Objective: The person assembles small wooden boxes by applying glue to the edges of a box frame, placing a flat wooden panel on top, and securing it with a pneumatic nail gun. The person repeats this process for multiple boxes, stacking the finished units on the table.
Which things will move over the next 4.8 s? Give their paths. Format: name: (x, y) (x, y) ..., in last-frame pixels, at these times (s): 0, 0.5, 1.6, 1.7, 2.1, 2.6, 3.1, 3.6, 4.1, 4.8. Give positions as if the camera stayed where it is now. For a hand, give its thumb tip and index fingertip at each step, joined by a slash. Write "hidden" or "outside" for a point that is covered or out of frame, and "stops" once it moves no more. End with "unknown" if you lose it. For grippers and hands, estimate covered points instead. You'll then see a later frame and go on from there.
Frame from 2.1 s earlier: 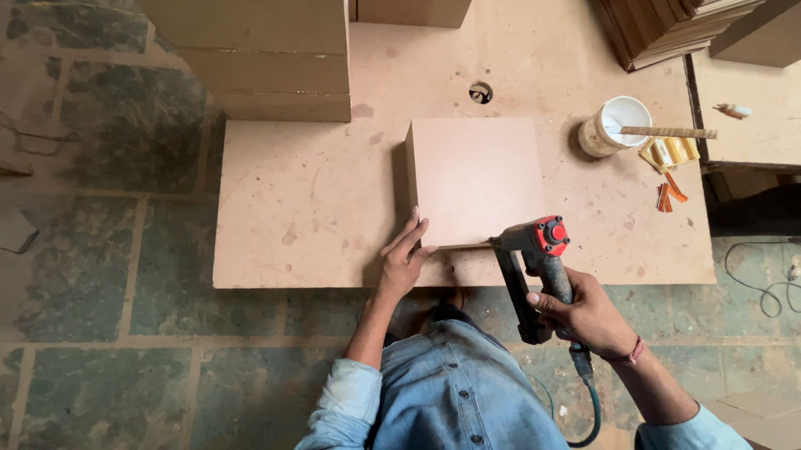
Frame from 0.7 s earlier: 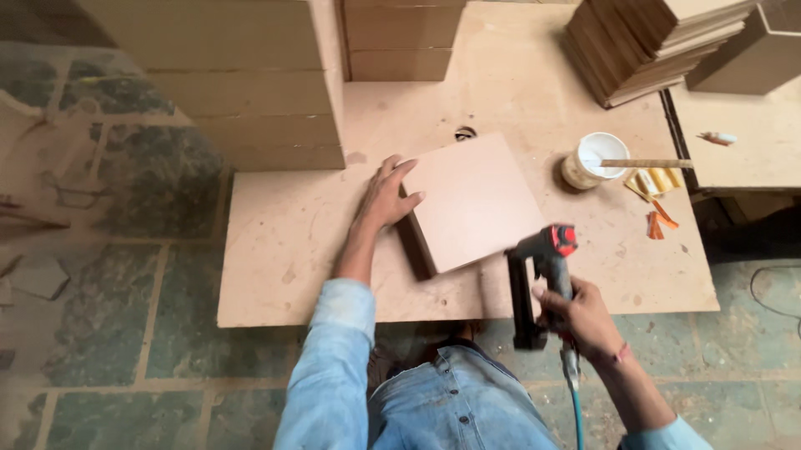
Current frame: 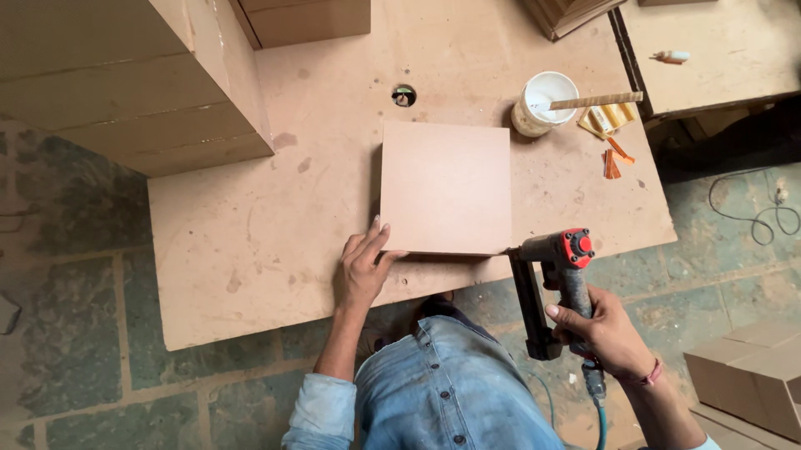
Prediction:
red and gray pneumatic nail gun: (556, 280) (550, 285) (472, 279) (455, 276) (449, 275) (510, 275) (572, 262) (550, 295) (500, 286) (494, 292)
left hand: (402, 252)/(387, 228) (403, 250)/(386, 225) (390, 246)/(396, 224) (392, 247)/(398, 223) (393, 247)/(400, 224) (398, 155)/(391, 114) (415, 262)/(383, 232) (407, 257)/(388, 229) (396, 253)/(396, 229) (395, 254)/(397, 229)
right hand: (550, 307)/(547, 292) (542, 313)/(547, 307) (464, 311)/(473, 299) (448, 310)/(452, 287) (441, 308)/(445, 292) (499, 294)/(509, 295) (565, 284)/(567, 282) (539, 321)/(544, 315) (493, 316)/(494, 294) (480, 320)/(488, 307)

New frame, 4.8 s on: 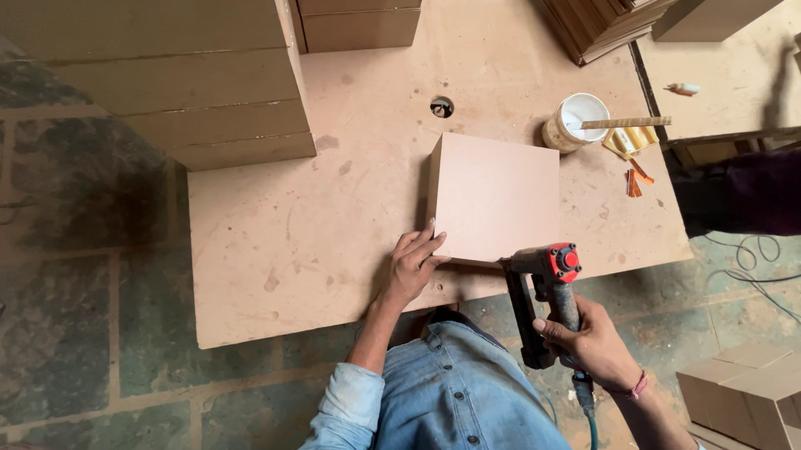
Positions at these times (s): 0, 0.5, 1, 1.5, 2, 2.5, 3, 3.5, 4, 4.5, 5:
square wooden box: (494, 201) (497, 200) (495, 201) (485, 187) (474, 201) (475, 199) (482, 196) (485, 193) (488, 193) (496, 193) (483, 197)
red and gray pneumatic nail gun: (547, 295) (501, 283) (522, 298) (581, 253) (591, 284) (589, 282) (565, 282) (537, 283) (510, 283) (627, 229) (596, 208)
left hand: (437, 259)/(443, 235) (430, 256)/(445, 235) (440, 241)/(448, 225) (437, 205)/(429, 161) (456, 267)/(433, 242) (457, 266)/(435, 241) (440, 263)/(437, 242) (432, 262)/(440, 240) (437, 260)/(444, 240) (421, 249)/(418, 231) (443, 170)/(406, 154)
right hand: (536, 321)/(539, 310) (495, 312)/(492, 290) (517, 326)/(519, 313) (570, 275)/(576, 279) (586, 307)/(586, 304) (579, 307)/(587, 306) (557, 310)/(552, 291) (532, 312)/(539, 304) (508, 315)/(503, 293) (635, 234)/(627, 236) (556, 188)/(558, 178)

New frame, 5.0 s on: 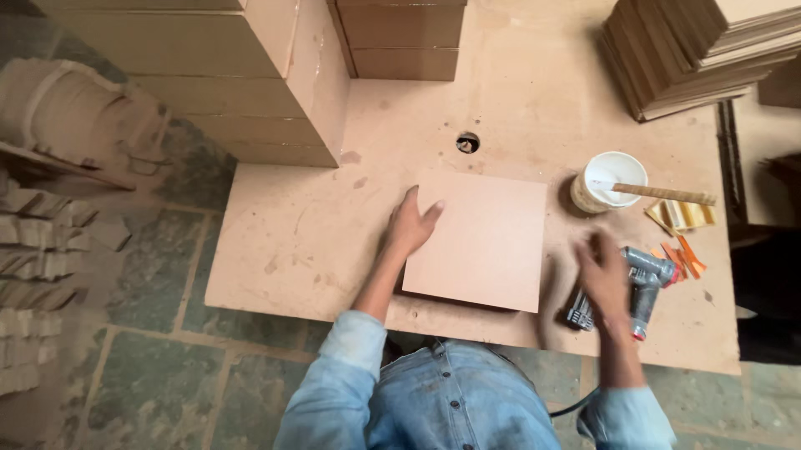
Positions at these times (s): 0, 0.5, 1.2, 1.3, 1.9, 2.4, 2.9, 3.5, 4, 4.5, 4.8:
square wooden box: (476, 241) (455, 218) (433, 244) (435, 243) (428, 246) (429, 241) (429, 236) (449, 242) stops
wooden glue spreader stick: (657, 193) (657, 193) (649, 186) (640, 197) (642, 233) (549, 257) (526, 242) (527, 303) (472, 331) (525, 326) (481, 331)
left hand: (444, 207)/(419, 185) (367, 270)/(372, 235) (376, 276)/(368, 254) (373, 277)/(369, 251) (359, 252)/(366, 230) (356, 249)/(363, 224) (357, 244)/(362, 225) (383, 287)/(382, 275) (386, 272)/(385, 228) (462, 309)/(452, 269) (425, 287)/(413, 256)
right hand: (582, 251)/(592, 241) (526, 316)/(530, 273) (651, 206)/(646, 187) (643, 206)/(645, 201) (645, 249)/(636, 242) (562, 278)/(556, 263) (548, 284)/(535, 257) (540, 331)/(537, 308) (500, 366)/(491, 330) (530, 349)/(539, 326) (497, 367)/(489, 334)

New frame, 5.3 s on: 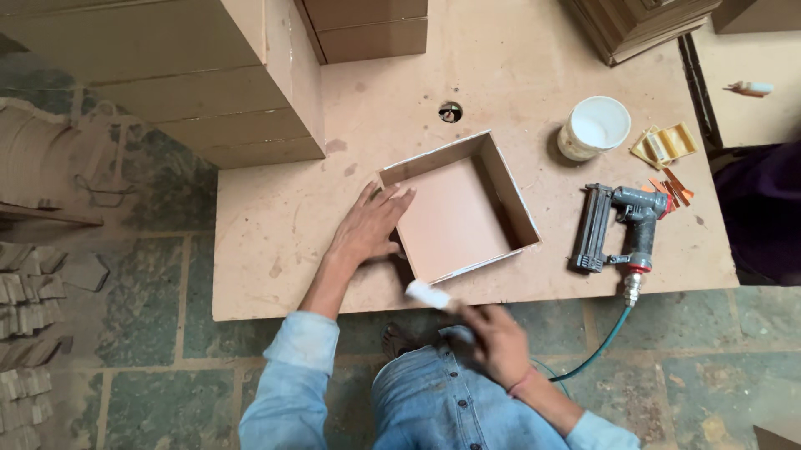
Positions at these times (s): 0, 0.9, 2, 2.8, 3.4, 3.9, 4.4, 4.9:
square wooden box: (458, 207) (468, 207) (422, 227) (455, 202) (453, 210) (456, 204) stops
wooden glue spreader stick: (451, 306) (505, 283) (641, 126) stops
flat square wooden panel: hidden hidden outside (516, 120) (455, 204) (458, 198) stops
left hand: (396, 248)/(405, 188) (387, 259)/(376, 242) (374, 250)/(354, 230) (485, 236)/(431, 176) (416, 269)/(389, 230) (419, 261)/(394, 226) (421, 262)/(399, 228) (419, 264)/(400, 230)
right hand: (470, 338)/(465, 307) (517, 323)/(509, 287) outside (603, 156)/(592, 166) (507, 252)/(522, 226) (516, 261)/(524, 236) (526, 265)/(530, 247) (630, 229)/(635, 232)

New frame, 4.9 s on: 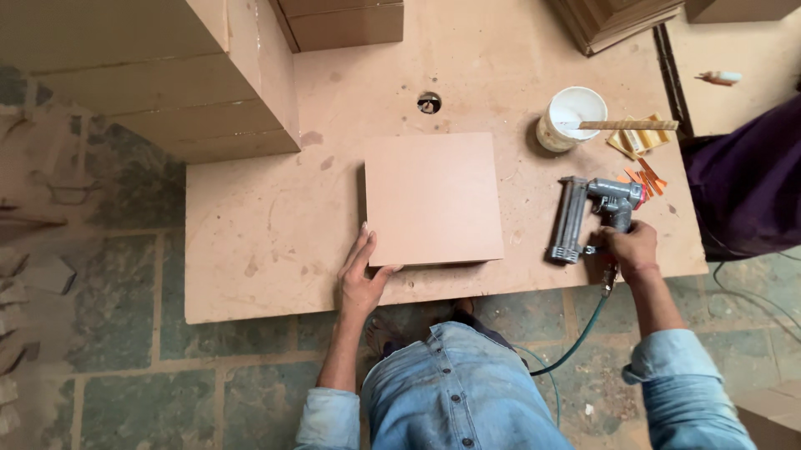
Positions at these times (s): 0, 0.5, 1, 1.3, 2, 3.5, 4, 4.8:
square wooden box: (432, 202) (420, 202) (409, 198) (414, 199) (413, 198) (437, 200) stops
red and gray pneumatic nail gun: (598, 219) (529, 282) (491, 292) (443, 294) (373, 298) (537, 287) (526, 291) (449, 300)
flat square wooden panel: (433, 199) (426, 197) (418, 194) (424, 194) (428, 192) (442, 196) stops
left hand: (393, 267)/(373, 233) (389, 263)/(367, 231) (389, 260)/(366, 229) (383, 259)/(371, 228) (378, 259)/(377, 229) (407, 267)/(392, 241) (405, 264)/(392, 238) (386, 261)/(397, 238)
right hand: (602, 226)/(607, 228) (546, 293)/(553, 313) (512, 303)/(520, 317) (471, 305)/(479, 312) (415, 307)/(424, 309) (549, 299)/(558, 320) (535, 305)/(545, 321) (469, 311)/(482, 324)

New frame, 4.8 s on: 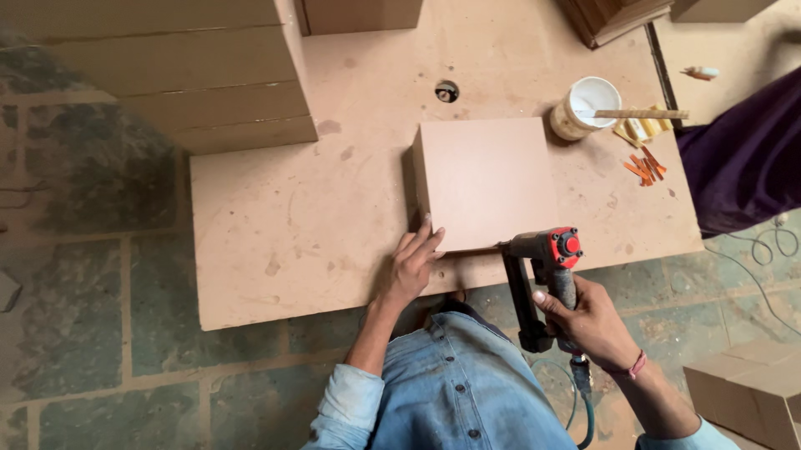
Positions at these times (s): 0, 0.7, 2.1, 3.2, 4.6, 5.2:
square wooden box: (484, 186) (495, 182) (472, 174) (482, 170) (486, 180) (484, 181)
red and gray pneumatic nail gun: (546, 279) (521, 281) (600, 234) (527, 258) (597, 259) (594, 258)
flat square wooden panel: (488, 184) (499, 179) (474, 170) (485, 167) (489, 176) (487, 177)
left hand: (425, 253)/(441, 228) (444, 239)/(451, 221) (451, 246)/(438, 228) (445, 245)/(446, 226) (462, 251)/(441, 226) (462, 251)/(441, 227)
right hand: (535, 293)/(545, 305) (515, 296)/(522, 306) (595, 244)/(601, 254) (529, 275)/(532, 278) (587, 270)/(595, 286) (586, 272)/(593, 283)

